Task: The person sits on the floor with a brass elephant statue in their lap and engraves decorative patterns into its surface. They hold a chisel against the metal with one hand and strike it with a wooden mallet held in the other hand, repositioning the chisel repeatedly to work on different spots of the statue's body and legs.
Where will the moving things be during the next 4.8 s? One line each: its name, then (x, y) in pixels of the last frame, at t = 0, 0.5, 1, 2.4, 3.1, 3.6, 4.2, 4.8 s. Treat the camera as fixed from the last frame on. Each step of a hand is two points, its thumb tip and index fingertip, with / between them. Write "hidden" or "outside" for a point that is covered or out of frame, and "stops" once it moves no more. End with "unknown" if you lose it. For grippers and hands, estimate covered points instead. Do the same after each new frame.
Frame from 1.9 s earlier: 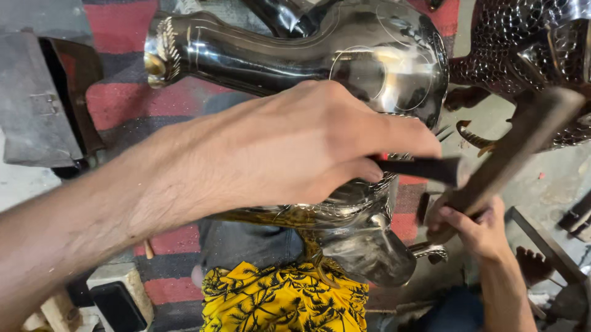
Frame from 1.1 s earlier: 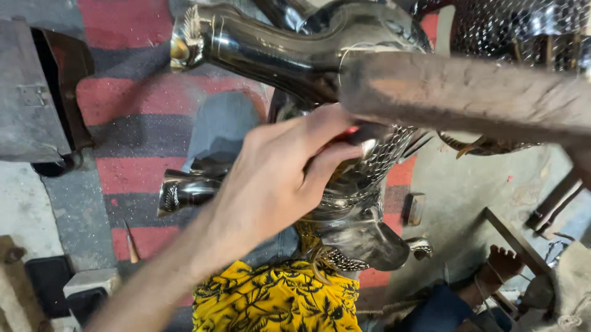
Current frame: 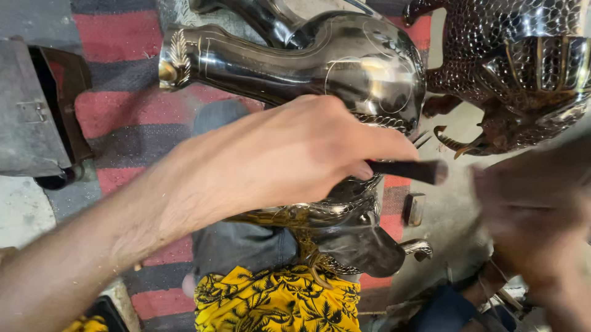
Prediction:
dark metal chisel with red band: (402, 169) (421, 153) (425, 205) (351, 123) (318, 117) (312, 131) (357, 125) (406, 168)
wooden stick mallet: (545, 175) (509, 196) (532, 255) (473, 30) (464, 35) (317, 81) (352, 68) (532, 177)
left hand: (346, 173)/(410, 155) (388, 169)/(449, 136) (376, 175)/(429, 197) (345, 149)/(353, 105) (329, 145)/(317, 103) (325, 146)/(311, 118) (353, 149)/(356, 112) (358, 167)/(412, 153)
right hand: (478, 175)/(492, 182) (434, 213)/(450, 204) (469, 209)/(517, 220) (480, 107)/(485, 71) (453, 107)/(447, 55) (473, 98)/(452, 54) (490, 109)/(481, 65) (456, 171)/(475, 169)

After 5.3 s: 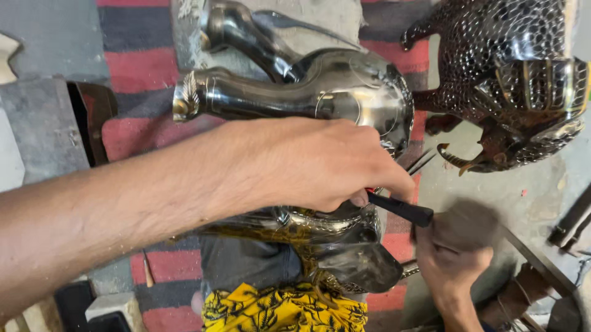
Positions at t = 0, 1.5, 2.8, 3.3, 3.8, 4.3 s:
dark metal chisel with red band: (395, 206) (377, 177) (308, 154) (315, 145) (328, 147) (366, 162)
wooden stick mallet: (466, 226) (450, 164) (337, 115) (283, 73) (496, 54) (511, 90)
left hand: (354, 195)/(408, 201) (348, 183)/(384, 164) (318, 163)/(305, 148) (324, 162)/(316, 132) (330, 167)/(329, 136) (353, 180)/(375, 142)
right hand: (424, 219)/(430, 227) (449, 191)/(467, 189) (453, 126)/(438, 76) (439, 126)/(440, 80) (441, 123)/(422, 77) (468, 163)/(485, 161)

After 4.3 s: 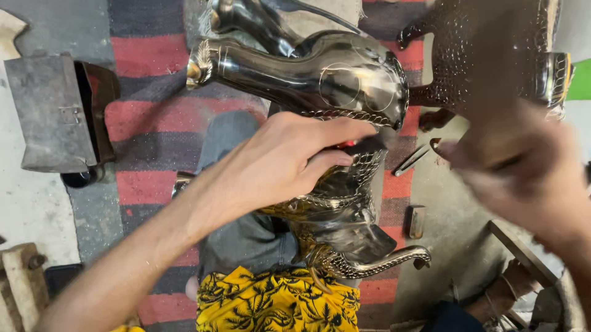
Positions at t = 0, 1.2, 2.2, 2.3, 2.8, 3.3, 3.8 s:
dark metal chisel with red band: (362, 145) (380, 211) (315, 133) (313, 132) (299, 144) (299, 144) (313, 144)
wooden stick mallet: (499, 83) (427, 223) (331, 92) (303, 86) (281, 108) (274, 105) (322, 111)
left hand: (350, 162)/(371, 125) (358, 182)/(388, 192) (318, 150)/(317, 122) (319, 151)/(317, 128) (315, 156)/(298, 138) (317, 151)/(300, 136) (321, 147)/(307, 137)
right hand: (458, 153)/(474, 151) (420, 203)/(436, 207) (452, 110)/(433, 75) (422, 99)/(424, 55) (448, 117)/(425, 79) (411, 110)/(405, 56) (432, 108)/(412, 72)

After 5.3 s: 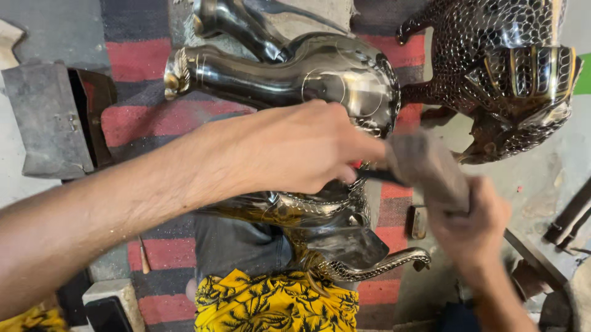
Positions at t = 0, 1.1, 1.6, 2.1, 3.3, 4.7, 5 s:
dark metal chisel with red band: (371, 172) (397, 140) (402, 176) (395, 164) (343, 107) (296, 122) (289, 129)
wooden stick mallet: (432, 172) (498, 197) (527, 215) (521, 187) (495, 37) (308, 75) (323, 74)
left hand: (351, 181)/(391, 163) (358, 157)/(406, 130) (348, 170)/(411, 171) (351, 158)/(413, 150) (326, 135)/(336, 90) (305, 137)/(289, 103) (299, 146)/(283, 118)
right hand: (436, 188)/(454, 188) (420, 205)/(442, 197) (456, 200)/(464, 209) (442, 185)/(452, 187) (429, 91)/(461, 74) (374, 85)/(355, 35) (449, 90)/(444, 48)

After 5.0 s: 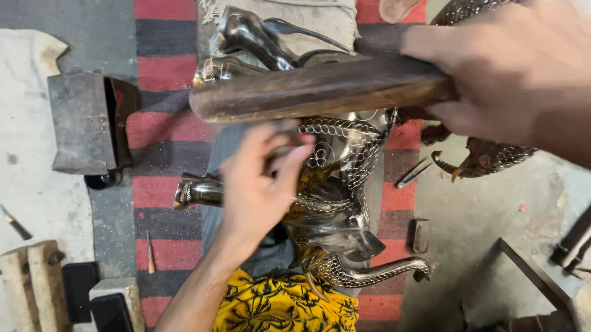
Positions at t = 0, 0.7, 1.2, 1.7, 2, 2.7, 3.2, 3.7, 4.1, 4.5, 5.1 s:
dark metal chisel with red band: (295, 136) (310, 97) (352, 115) (355, 138) (356, 143) (324, 99) (284, 82) (298, 84) (327, 92) (327, 93) (339, 105)
wooden stick mallet: (328, 89) (508, 173) (509, 82) (432, 144) (526, 161) (437, 36) (376, 14) (339, 14) (454, 21) (505, 15) (460, 53)
left hand: (304, 151)/(289, 125) (310, 118)/(313, 72) (339, 133)/(359, 89) (342, 146)/(372, 122) (335, 151)/(369, 130) (317, 118)/(320, 81) (291, 104)/(283, 70) (302, 103)/(297, 56) (325, 119)/(328, 69) (325, 119)/(330, 69) (330, 130)/(343, 81)
right hand: (444, 106)/(439, 68) (437, 210)/(449, 202) (465, 162)/(482, 151) (443, 165)/(458, 162) (447, 171)/(467, 167) (422, 95)/(440, 58) (368, 54)/(364, 15) (371, 62)/outside (424, 60)/(435, 8) (447, 48)/(471, 72) (435, 112)/(459, 97)

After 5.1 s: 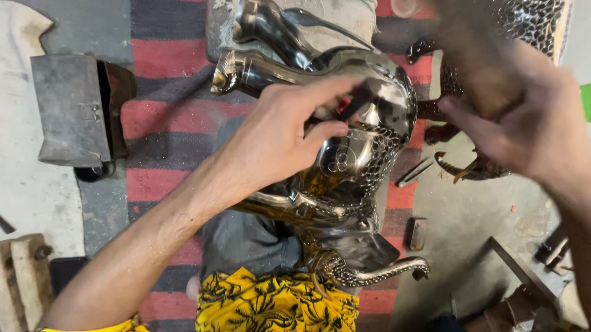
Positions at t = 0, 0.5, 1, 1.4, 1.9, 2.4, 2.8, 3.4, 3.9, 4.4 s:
dark metal chisel with red band: (355, 104) (386, 141) (397, 179) (395, 193) (386, 146) (372, 142) (360, 143) (326, 114) (290, 107) (279, 119)
wooden stick mallet: (476, 55) (550, 141) (562, 234) (588, 274) (550, 167) (546, 159) (501, 113) (427, 57) (353, 13) (286, 67)
left hand: (343, 129)/(361, 79) (365, 155)/(407, 120) (369, 166)/(419, 174) (359, 172)/(416, 190) (367, 157)/(413, 135) (349, 158)/(386, 125) (335, 151)/(370, 129) (322, 135)/(329, 99) (298, 132)/(292, 97) (293, 134)/(275, 106)
right hand: (446, 114)/(471, 100) (472, 165)/(485, 174) (481, 201)/(511, 199) (497, 208)/(522, 215) (459, 200)/(474, 208) (466, 182)/(473, 190) (455, 173)/(480, 172) (426, 104)/(450, 87) (366, 55)/(406, 61) (388, 62)/(355, 21)

